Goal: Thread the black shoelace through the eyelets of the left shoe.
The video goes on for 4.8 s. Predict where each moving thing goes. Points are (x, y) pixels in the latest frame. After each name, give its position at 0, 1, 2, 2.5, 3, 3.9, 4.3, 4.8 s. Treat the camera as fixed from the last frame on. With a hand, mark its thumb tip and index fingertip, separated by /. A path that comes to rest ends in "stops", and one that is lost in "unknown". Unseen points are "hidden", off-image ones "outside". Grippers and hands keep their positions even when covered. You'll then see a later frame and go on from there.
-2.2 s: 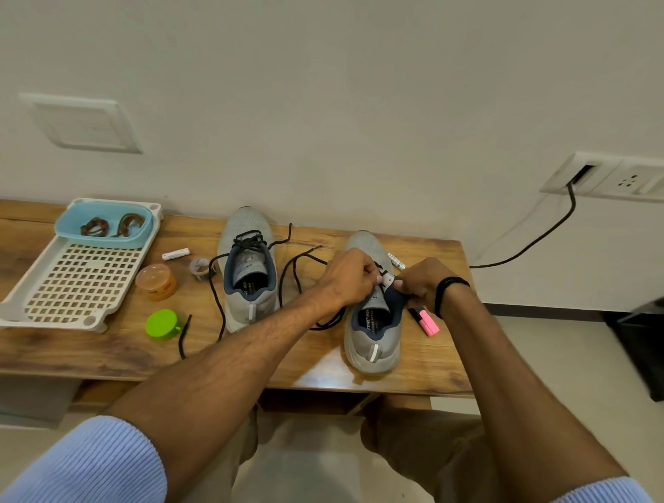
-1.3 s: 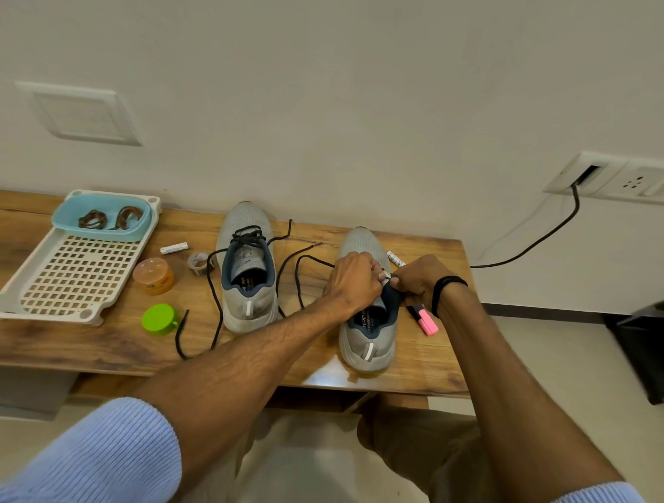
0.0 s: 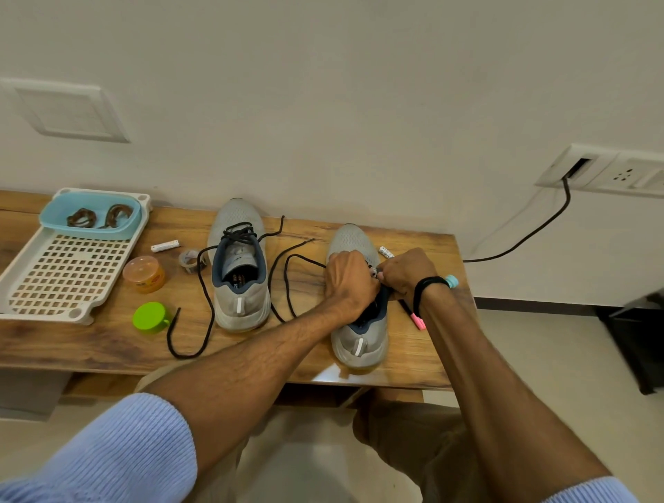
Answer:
black shoelace: (313, 261) (312, 266) (342, 257) (352, 252) (337, 264) (346, 265) (347, 263) (354, 260)
left hand: (372, 277)/(365, 282) (365, 271)/(365, 278) (358, 258)/(364, 252) (361, 258)/(351, 235) (371, 270)/(369, 247) (363, 265)/(358, 251) (362, 268)/(361, 259) (351, 262)/(350, 245)
right hand: (375, 278)/(378, 278) (372, 276)/(382, 275) (377, 274)/(377, 267) (376, 274)/(375, 266) (371, 265)/(374, 268) stops

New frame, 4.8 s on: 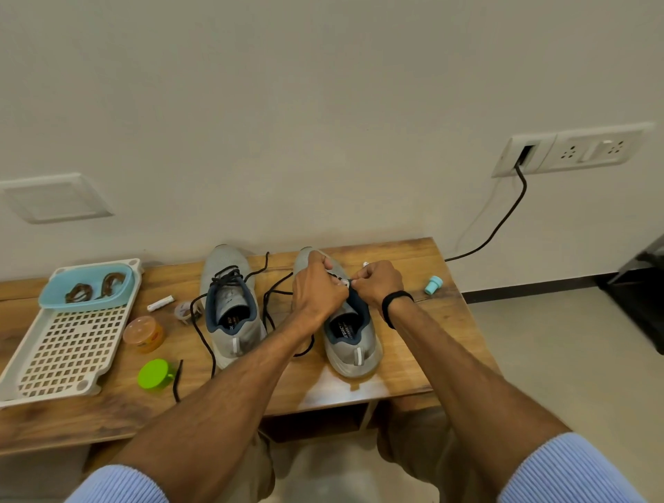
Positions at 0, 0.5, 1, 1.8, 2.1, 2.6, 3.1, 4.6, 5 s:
grey sneaker: (343, 315) (341, 314) (334, 306) (333, 304) (332, 304) (331, 306) (331, 305) (331, 316) (331, 316)
black shoelace: (337, 280) (338, 280) (326, 281) (328, 278) (331, 278) (329, 280) (329, 280) (323, 276) (322, 276)
left hand: (335, 283)/(330, 267) (340, 282)/(330, 264) (386, 347)/(350, 336) (366, 328)/(348, 331) (366, 328)/(349, 331) (366, 327)/(349, 329) (363, 325)/(345, 329) (325, 262)/(316, 276) (313, 242)/(317, 262)
right hand: (357, 283)/(354, 283) (348, 277)/(349, 284) (347, 280)/(351, 285) (361, 259)/(363, 272) (382, 251)/(390, 258) (342, 274)/(349, 283) (394, 247)/(391, 256) (326, 257)/(325, 244) (333, 258)/(328, 253)

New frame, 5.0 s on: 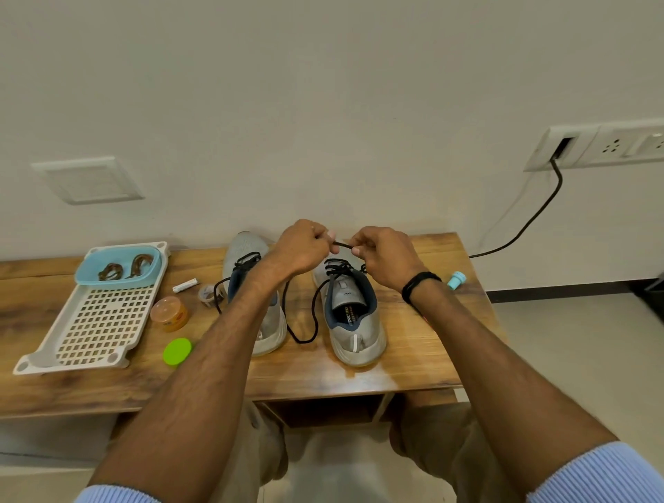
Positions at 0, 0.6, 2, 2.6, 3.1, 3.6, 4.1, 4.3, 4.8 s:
black shoelace: (342, 265) (339, 268) (332, 268) (327, 273) (328, 272) (328, 272) (332, 276) (330, 270) (340, 273)
left hand: (335, 231)/(338, 251) (339, 232)/(332, 256) (313, 287)/(314, 281) (316, 288)/(310, 286) (312, 286)/(307, 285) (311, 286)/(308, 285) (314, 280)/(314, 284) (307, 281)/(310, 285) (302, 259)/(300, 261)
right hand: (354, 248)/(350, 242) (338, 246)/(341, 247) (327, 277)/(326, 280) (324, 280)/(320, 278) (330, 281)/(329, 290) (329, 280)/(327, 284) (329, 274)/(332, 263) (333, 272)/(337, 277) (326, 290)/(333, 306)

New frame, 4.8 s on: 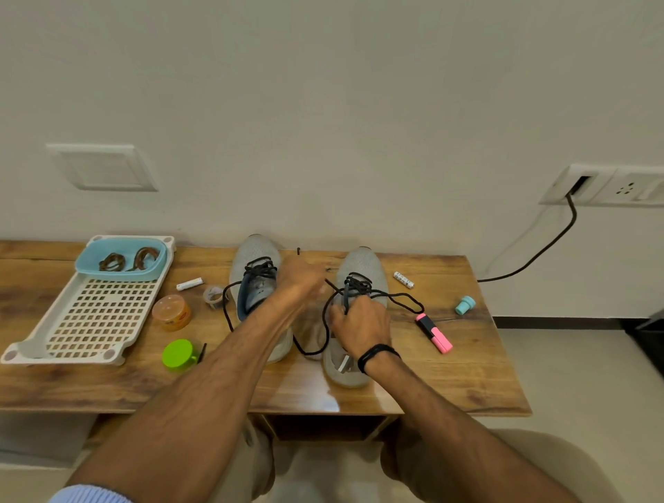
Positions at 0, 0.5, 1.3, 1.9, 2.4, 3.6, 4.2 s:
black shoelace: (355, 287) (359, 288) (357, 287) (360, 288) (358, 286) (345, 284) (343, 280)
left hand: (317, 269)/(315, 271) (308, 262)/(308, 262) (303, 263)/(298, 278) (363, 306)/(340, 283) (348, 303)/(333, 286) (318, 256)/(322, 264) (321, 251)/(349, 238)
right hand: (339, 304)/(345, 320) (340, 300)/(347, 320) (349, 300)/(351, 319) (366, 300)/(382, 302) (379, 288)/(384, 303) (371, 294)/(384, 301) (349, 288)/(335, 269)

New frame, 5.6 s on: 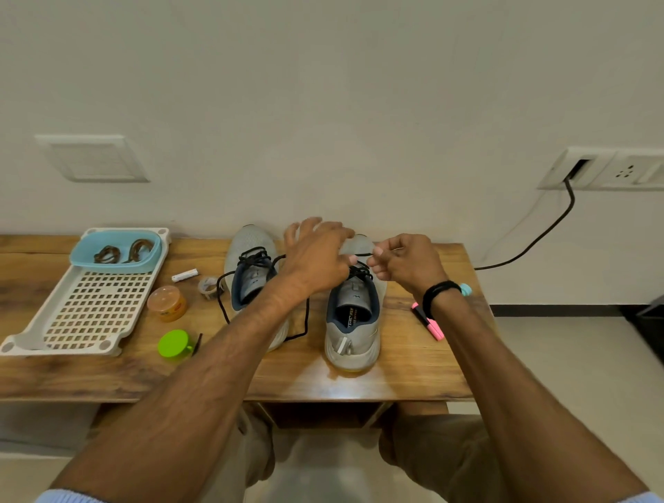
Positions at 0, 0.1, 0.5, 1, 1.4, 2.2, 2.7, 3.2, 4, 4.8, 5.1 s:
black shoelace: (358, 269) (363, 271) (365, 274) (350, 276) (351, 277) (350, 277) (345, 279) (340, 281) (341, 281) (361, 281) (349, 281)
left hand: (353, 258)/(353, 239) (369, 261)/(368, 252) (363, 274)/(360, 269) (366, 281)/(369, 280) (370, 285)/(368, 285) (369, 279)/(367, 278) (369, 293)/(368, 284) (386, 295)/(373, 283) (368, 287)/(373, 290) (386, 289)/(366, 277) (396, 346)/(381, 315)
right hand: (378, 249)/(377, 252) (372, 248)/(373, 253) (364, 288)/(378, 292) (385, 292)/(380, 291) (384, 294)/(382, 293) (382, 291)/(381, 289) (380, 294)/(380, 291) (378, 289)/(380, 289) (384, 284)/(391, 283) (378, 281)/(379, 288) (374, 283)/(380, 284)

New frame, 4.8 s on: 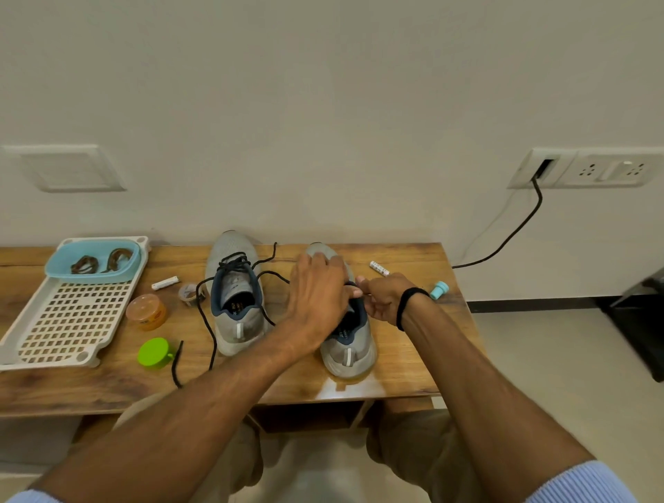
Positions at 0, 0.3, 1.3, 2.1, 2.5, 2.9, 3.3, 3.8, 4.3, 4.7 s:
grey sneaker: (342, 313) (333, 309) (334, 306) (328, 305) (331, 304) (330, 308) (329, 304) (322, 300) (324, 309) (324, 309)
black shoelace: (339, 282) (328, 282) (333, 280) (326, 280) (332, 276) (330, 275) (326, 277) (321, 271) (314, 275) (313, 275)
left hand: (362, 289)/(343, 278) (373, 345)/(359, 315) (364, 338)/(353, 317) (360, 340)/(349, 299) (358, 343)/(348, 305) (326, 302)/(310, 276) (311, 291)/(300, 290) (300, 285)/(289, 291) (299, 233)/(292, 254) (293, 207)/(300, 227)
right hand: (356, 282)/(357, 288) (352, 284)/(359, 284) (356, 272)/(359, 278) (350, 280)/(355, 282) (372, 270)/(373, 273) (351, 274)/(360, 250) (343, 283)/(357, 285) (332, 284)/(350, 294) (359, 228)/(356, 241) (363, 263)/(374, 279)

